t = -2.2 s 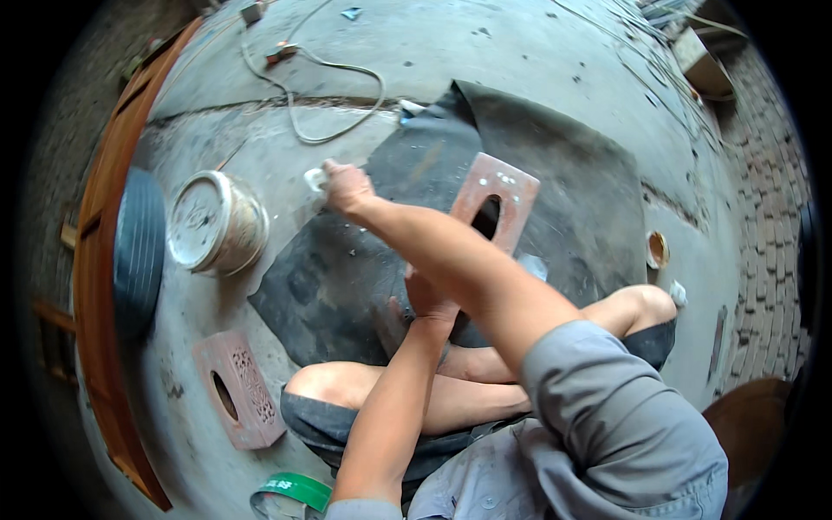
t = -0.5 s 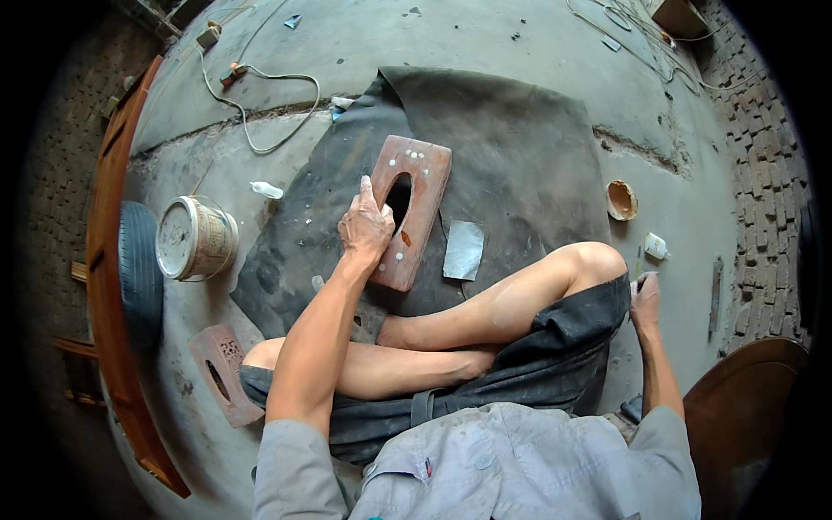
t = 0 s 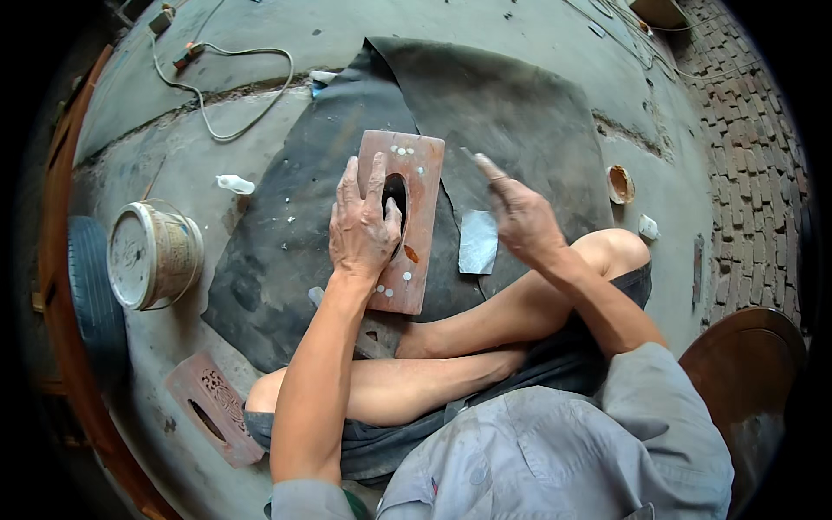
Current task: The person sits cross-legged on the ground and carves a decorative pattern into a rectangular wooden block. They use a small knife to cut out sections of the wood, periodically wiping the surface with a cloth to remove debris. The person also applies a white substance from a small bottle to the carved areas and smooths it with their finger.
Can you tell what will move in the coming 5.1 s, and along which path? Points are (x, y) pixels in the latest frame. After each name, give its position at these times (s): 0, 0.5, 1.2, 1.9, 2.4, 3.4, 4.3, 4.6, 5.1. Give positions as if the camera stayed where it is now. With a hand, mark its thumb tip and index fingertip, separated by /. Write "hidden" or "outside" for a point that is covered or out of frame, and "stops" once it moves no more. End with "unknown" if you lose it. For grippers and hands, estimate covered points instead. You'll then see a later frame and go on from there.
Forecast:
yellow-handled scraping knife: (495, 182) (465, 184) (463, 181) (464, 183) (463, 185) (460, 175) (458, 175) (452, 167) (452, 167)
left hand: (387, 202)/(374, 154) (391, 205)/(402, 167) stops
right hand: (502, 192)/(490, 152) (464, 198)/(446, 163) (458, 182)/(438, 157) (461, 181)/(437, 156) (463, 185)/(438, 160) (464, 180)/(436, 154) (461, 176)/(434, 150) (451, 162)/(425, 142) (452, 164)/(425, 144)

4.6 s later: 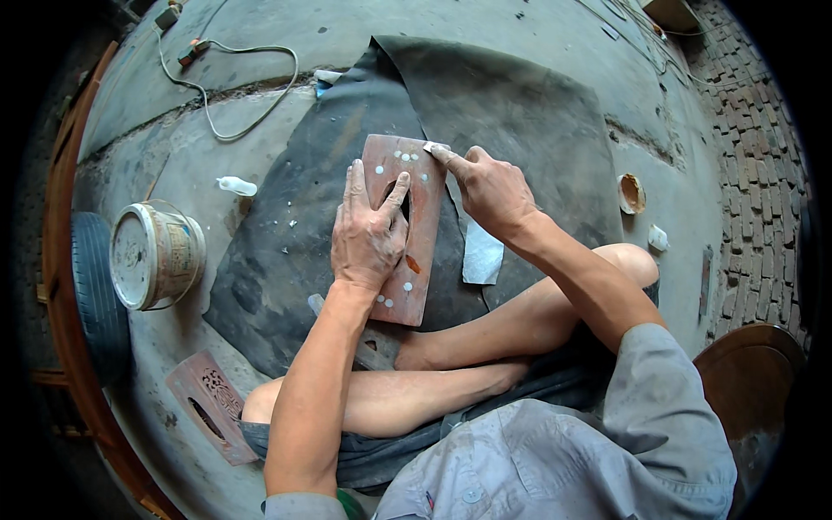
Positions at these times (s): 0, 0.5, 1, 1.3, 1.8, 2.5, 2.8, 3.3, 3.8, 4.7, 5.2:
yellow-handled scraping knife: (463, 173) (463, 173) (463, 173) (463, 174) (461, 175) (459, 169) (461, 170) (461, 169) (459, 169) (435, 173) (434, 170)
right hand: (462, 168)/(436, 147) (463, 170)/(435, 148) (467, 175)/(440, 150) (467, 176)/(438, 151) (463, 174)/(436, 152) (466, 171)/(438, 148) (468, 169)/(437, 147) (464, 166)/(436, 147) (461, 170)/(434, 148) (431, 176)/(415, 152) (431, 173)/(414, 148)

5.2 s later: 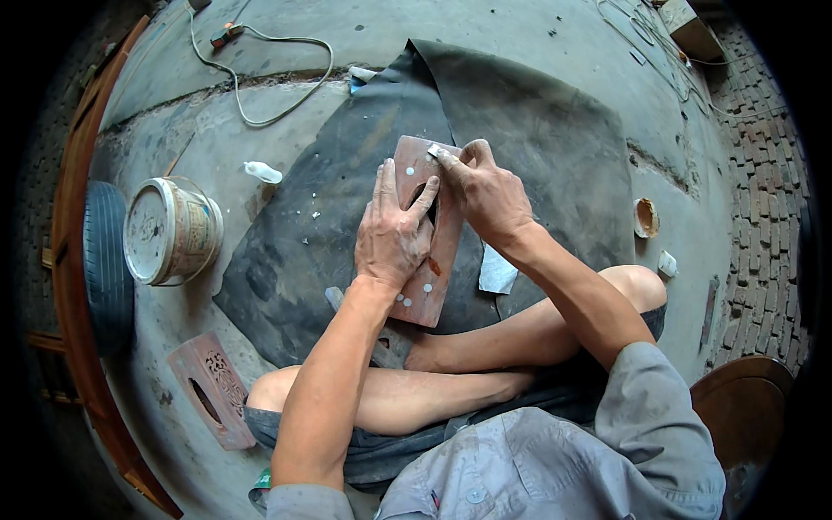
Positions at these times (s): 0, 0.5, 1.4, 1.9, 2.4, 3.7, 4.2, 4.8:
right hand: (459, 180)/(445, 153) (464, 173)/(446, 151) (462, 168)/(445, 150) (462, 178)/(445, 157) (452, 201)/(434, 174) (447, 202)/(429, 170) (448, 200)/(433, 169) (449, 195)/(431, 166)

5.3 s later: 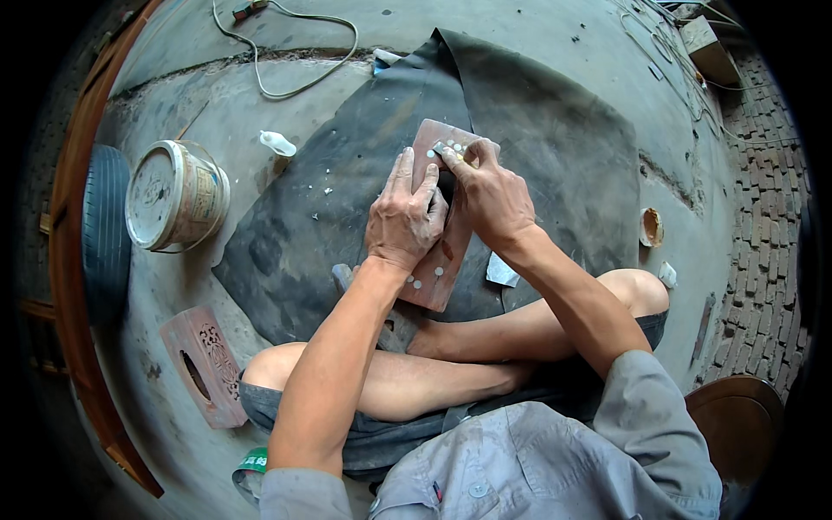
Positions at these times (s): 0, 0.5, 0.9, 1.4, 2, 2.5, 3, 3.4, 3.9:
yellow-handled scraping knife: (471, 170) (469, 171) (469, 177) (468, 177) (471, 173) (556, 181) (564, 190) stops
pale blue sandpaper sheet: (502, 269) (502, 269) (502, 269) (502, 269) (502, 269) (502, 269) (515, 262) (573, 211) (522, 174)
right hand: (465, 185)/(447, 155) (461, 188)/(442, 157) (458, 211)/(443, 159) (456, 224)/(444, 158) (458, 189)/(443, 155) (533, 197)/(543, 166) (503, 254)/(516, 229) (514, 200)/(522, 190) (483, 187)/(478, 148)

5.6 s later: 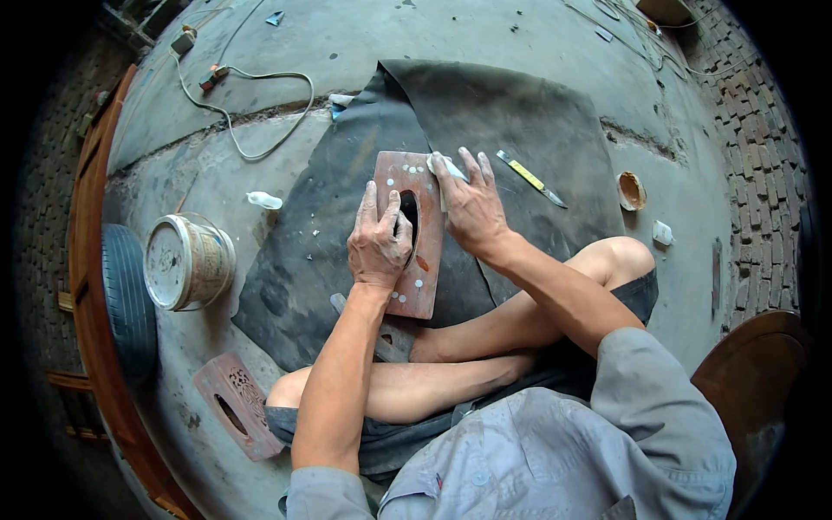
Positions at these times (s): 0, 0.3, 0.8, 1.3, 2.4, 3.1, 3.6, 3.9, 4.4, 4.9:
pale blue sandpaper sheet: (447, 177) (451, 191) (448, 180) (440, 166) (425, 170) (410, 169) (400, 183) (397, 192) (395, 198) (385, 200)
left hand: (398, 215)/(394, 192) (399, 218)/(395, 196) (398, 218)/(394, 195) (396, 217)/(392, 194) (400, 218)/(396, 194) (399, 218)/(396, 194) (396, 216)/(379, 192) (399, 213)/(366, 199) stops
right hand: (452, 204)/(441, 161) (454, 211)/(445, 169) (447, 205)/(440, 168) (435, 200)/(431, 162) (424, 196)/(423, 159) (414, 197)/(407, 162) (408, 202)/(401, 166) (409, 215)/(399, 180) (416, 206)/(400, 173) (414, 207)/(395, 176)

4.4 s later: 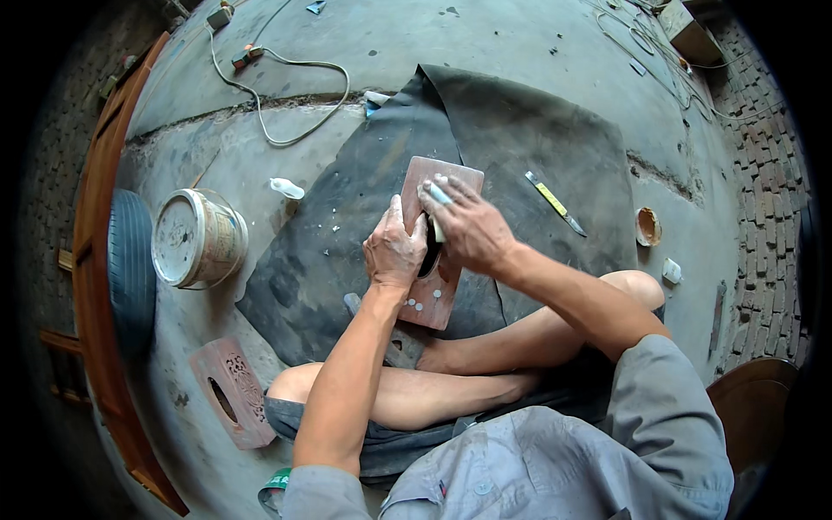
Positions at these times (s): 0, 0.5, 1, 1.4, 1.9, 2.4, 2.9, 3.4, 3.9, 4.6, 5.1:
pale blue sandpaper sheet: (438, 203) (435, 200) (434, 207) (439, 216) (434, 208) (432, 207) (432, 209) (420, 194) (414, 181) (476, 223) (475, 205)
right hand: (444, 212)/(433, 176) (442, 212)/(427, 179) (442, 223)/(423, 189) (444, 236)/(431, 188) (441, 219)/(428, 182) (441, 220)/(430, 182) (440, 225)/(429, 186) (432, 203)/(414, 170) (418, 193)/(410, 157) (491, 236)/(464, 201) (489, 228)/(470, 186)

